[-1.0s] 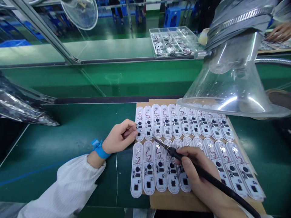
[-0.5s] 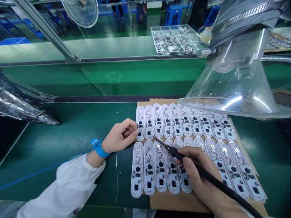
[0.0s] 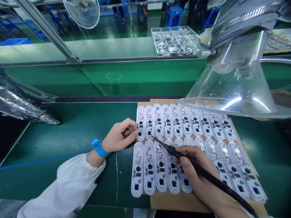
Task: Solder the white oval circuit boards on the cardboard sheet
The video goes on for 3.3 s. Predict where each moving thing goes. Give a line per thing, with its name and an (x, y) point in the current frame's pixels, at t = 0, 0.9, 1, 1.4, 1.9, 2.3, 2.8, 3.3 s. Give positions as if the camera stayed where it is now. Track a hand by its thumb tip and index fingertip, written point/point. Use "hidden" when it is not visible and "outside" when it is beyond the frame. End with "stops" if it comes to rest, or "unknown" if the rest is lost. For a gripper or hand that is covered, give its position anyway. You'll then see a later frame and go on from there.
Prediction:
black soldering iron: (201, 171) (196, 170) (195, 171) (199, 172) (186, 171) (185, 171) (184, 171) (182, 170)
thin silver solder wire: (116, 160) (116, 160) (116, 161) (114, 157) (108, 158) stops
left hand: (136, 131)/(135, 132) (136, 133)/(135, 134) (137, 133)/(135, 134) (130, 125)/(131, 127) (129, 129)/(126, 129) (130, 130)/(127, 130) stops
right hand: (180, 155)/(178, 152) (174, 157)/(173, 151) (173, 157)/(172, 152) (180, 162)/(178, 153) (170, 159)/(169, 153) (168, 158)/(167, 153) (165, 160)/(165, 153) (163, 160)/(163, 152)

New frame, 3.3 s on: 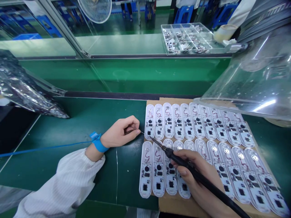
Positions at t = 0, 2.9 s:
black soldering iron: (197, 175) outside
thin silver solder wire: (117, 157) (126, 181)
left hand: (138, 130)/(135, 131) (134, 139)/(130, 140)
right hand: (175, 163)/(174, 154) (287, 181)/(268, 167)

